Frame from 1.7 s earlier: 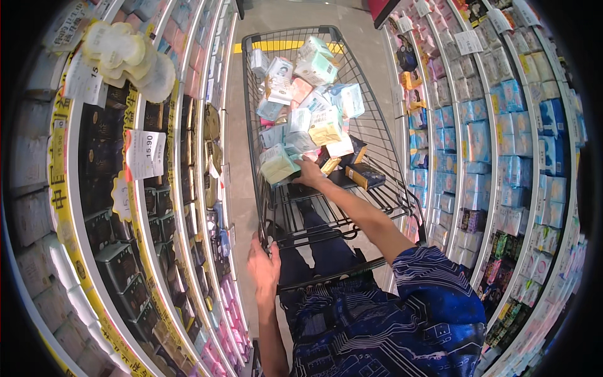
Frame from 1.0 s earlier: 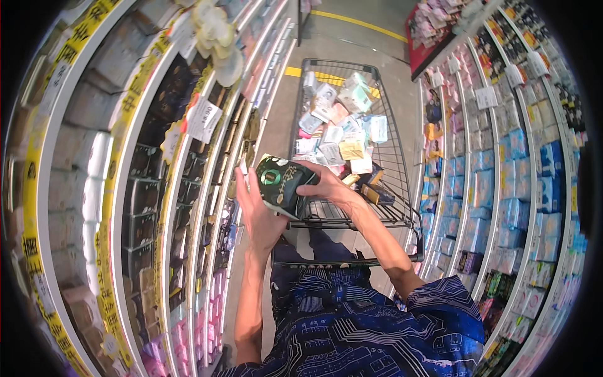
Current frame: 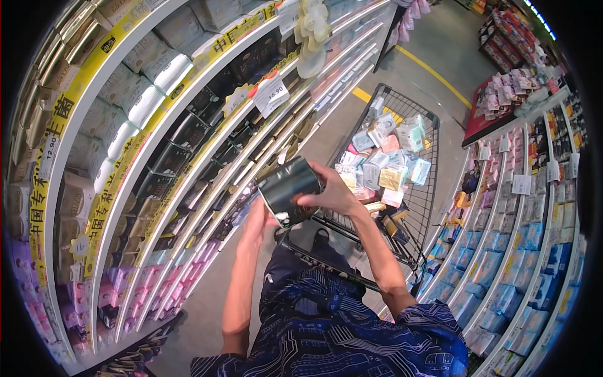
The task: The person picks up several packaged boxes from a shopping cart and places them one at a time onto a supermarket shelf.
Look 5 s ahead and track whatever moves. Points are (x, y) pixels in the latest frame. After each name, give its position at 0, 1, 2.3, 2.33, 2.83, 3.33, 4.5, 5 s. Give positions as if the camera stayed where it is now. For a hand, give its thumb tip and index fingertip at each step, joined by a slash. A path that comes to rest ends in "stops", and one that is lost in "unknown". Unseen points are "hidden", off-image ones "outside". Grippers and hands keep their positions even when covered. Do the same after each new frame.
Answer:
dark green sanitary pad pack: (290, 190) (280, 187) (288, 207) (286, 208) (256, 219) (235, 217) (208, 188) (220, 148)
dark green sanitary pad pack: (189, 131) (189, 131) (189, 131) (189, 131) (189, 131) (189, 131) (190, 132) (196, 113)
left hand: (261, 188)/(278, 190) (273, 187)/(256, 170) (283, 213)/(275, 195) (282, 215)/(274, 197) (252, 232)/(244, 210) (231, 228)/(225, 210) (212, 203)/(200, 188) (220, 169)/(208, 150)
right hand: (299, 205)/(297, 171) (288, 164)/(283, 169) (299, 175)/(290, 178) (297, 176)/(288, 180) (264, 187)/(259, 189) (275, 173)/(268, 177) (205, 134)/(207, 121) (215, 112)/(220, 111)

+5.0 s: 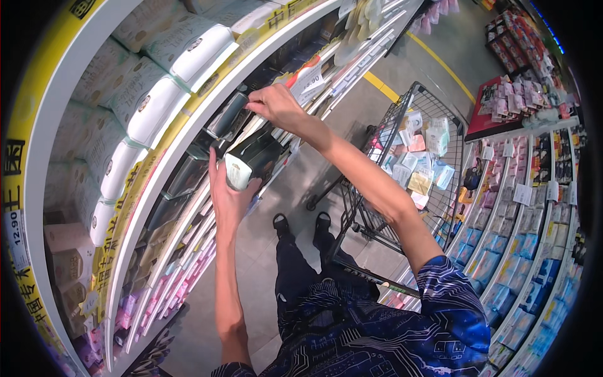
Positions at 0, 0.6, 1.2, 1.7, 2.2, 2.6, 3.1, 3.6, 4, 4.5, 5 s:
dark green sanitary pad pack: (253, 156) (267, 136) (242, 158) (225, 145) (225, 132) (221, 132) (214, 136) stops
dark green sanitary pad pack: (229, 115) (248, 95) stops
left hand: (255, 183)/(238, 159) (263, 154)/(249, 132) (256, 178)/(233, 164) (238, 167)/(210, 163) (235, 149)/(199, 146) (231, 159)/(200, 147) (232, 163)/(222, 149) (235, 162)/(225, 150) (231, 159)/(222, 148) stops
right hand: (246, 108)/(252, 106) (263, 93)/(268, 90) (271, 96)/(272, 90) (253, 129)/(250, 120) (244, 138)/(245, 122) (237, 131)/(238, 121) (230, 131)/(231, 117) (239, 130)/(243, 123) (240, 140)/(242, 143) (231, 141)/(231, 147) (229, 143)/(229, 148)

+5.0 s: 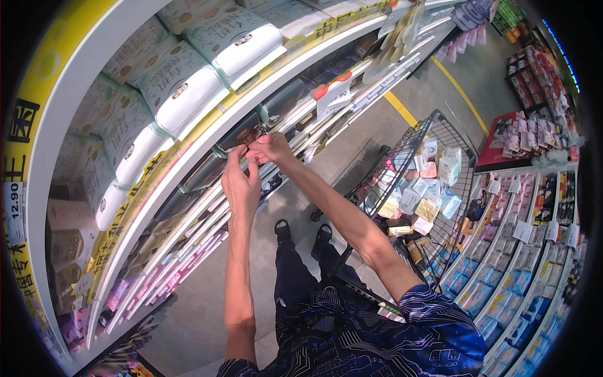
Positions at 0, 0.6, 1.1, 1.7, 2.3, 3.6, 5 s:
left hand: (251, 159)/(243, 147) (249, 158)/(247, 131) (251, 165)/(246, 130) (251, 164)/(243, 131) (253, 166)/(248, 142) (254, 163)/(244, 146) (250, 169)/(241, 152)
right hand: (250, 143)/(249, 148) (254, 140)/(250, 147) (252, 139)/(250, 147) (252, 141)/(252, 148) (260, 147)/(258, 151) (256, 138)/(258, 135) (256, 138)/(261, 122)

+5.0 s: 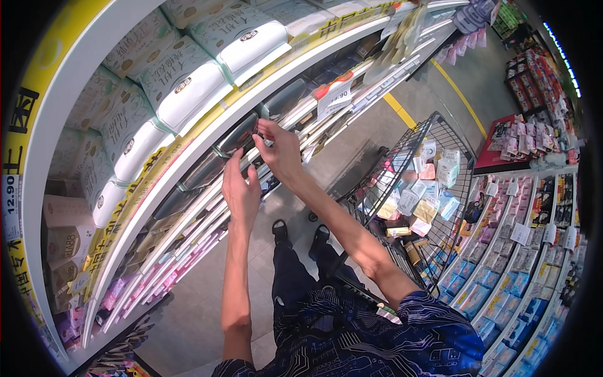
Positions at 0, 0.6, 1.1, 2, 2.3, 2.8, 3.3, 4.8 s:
dark green sanitary pad pack: (285, 99) (285, 99) (285, 99) (268, 105) (271, 105) (275, 104) (277, 103) (283, 103)
wire shopping cart: (416, 204) (416, 204) (416, 204) (416, 204) (416, 204) (416, 204) (416, 204) (416, 217)
left hand: (249, 168)/(240, 151) (252, 169)/(244, 153) (246, 184)/(238, 170) (246, 165)/(238, 148) (248, 165)/(239, 149) (247, 167)/(239, 151) (249, 169)/(240, 153) (342, 246)/(335, 240)
right hand: (255, 137)/(261, 121) (264, 138)/(267, 124) (281, 152)/(286, 157) (280, 114)/(284, 91) (280, 117)/(290, 89) (269, 125)/(294, 86) (274, 128)/(304, 87) (373, 292)/(373, 298)

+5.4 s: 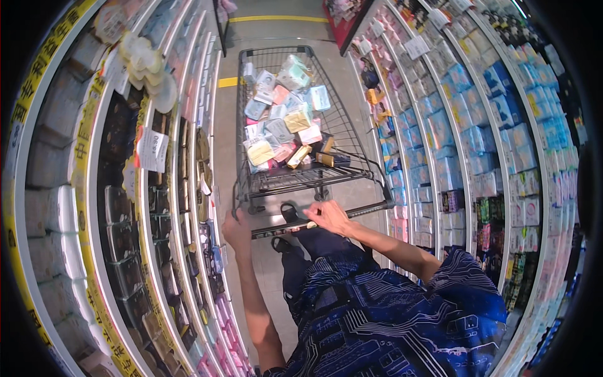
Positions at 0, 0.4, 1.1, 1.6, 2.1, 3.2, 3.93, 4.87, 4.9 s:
navy and gold sanitary pad pack: (333, 159) (329, 152) (290, 104) (233, 133) (202, 132) (174, 141) (108, 155) (113, 172) (113, 172)
wire shopping cart: (294, 132) (295, 127) (286, 108) stops
left hand: (239, 210)/(237, 213) (236, 204)/(235, 208) (240, 179)/(214, 170) (224, 137)/(216, 137) (195, 157)/(186, 152) (189, 163)/(166, 163) (189, 215)/(173, 221) (142, 221)/(131, 223) (141, 221)/(131, 223)
right hand: (308, 210)/(316, 215) (327, 156)/(331, 144) (310, 100)/(299, 104) (254, 125)/(247, 123) (212, 122)/(212, 107) (189, 145)/(180, 133) (126, 157)/(115, 143) (129, 171)/(121, 160) (129, 170)/(121, 160)

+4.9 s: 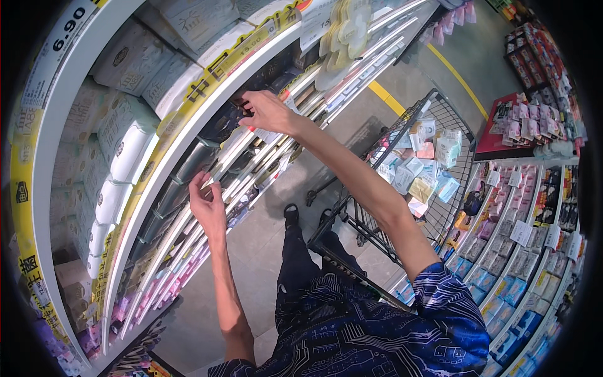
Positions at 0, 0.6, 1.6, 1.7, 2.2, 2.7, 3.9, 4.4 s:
navy and gold sanitary pad pack: (226, 121) (230, 116) hidden hidden hidden hidden (263, 94) (263, 94)
navy and gold sanitary pad pack: hidden hidden hidden hidden (409, 215) (403, 219) (357, 206) (347, 181)
left hand: (215, 183)/(203, 173) (219, 180)/(207, 170) (225, 184)/(220, 176) (231, 186)/(230, 181) (321, 201)/(319, 205) (313, 204)/(312, 208) (337, 196)/(335, 183) (301, 165)/(307, 153)
right hand: (243, 122)/(243, 102) (243, 116)/(244, 105) (344, 181)/(344, 181) (364, 203)/(363, 206) (402, 220)/(405, 223) (396, 222)/(399, 226) (383, 214)/(397, 176) (359, 193)/(360, 171)

